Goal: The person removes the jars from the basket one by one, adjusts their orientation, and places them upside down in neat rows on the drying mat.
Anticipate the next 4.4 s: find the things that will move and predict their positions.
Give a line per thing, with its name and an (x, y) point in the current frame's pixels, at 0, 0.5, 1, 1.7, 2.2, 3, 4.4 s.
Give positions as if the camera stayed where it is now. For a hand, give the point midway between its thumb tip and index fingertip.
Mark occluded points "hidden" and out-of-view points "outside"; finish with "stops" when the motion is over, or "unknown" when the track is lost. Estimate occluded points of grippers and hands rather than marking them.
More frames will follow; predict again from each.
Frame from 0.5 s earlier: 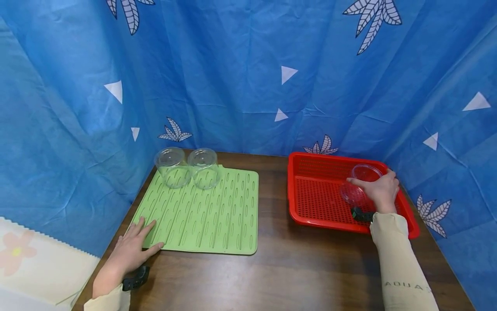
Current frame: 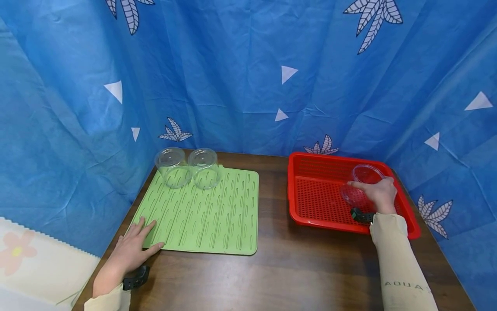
clear plastic jar: (361, 185) (364, 184) (374, 168) (333, 146) (304, 142) (276, 142) (265, 147)
left hand: (156, 235) (156, 235) (155, 229) (176, 185) (211, 156) (255, 142) (251, 147)
right hand: (374, 182) (378, 179) (382, 160) (334, 141) (300, 138) (257, 133) (271, 159)

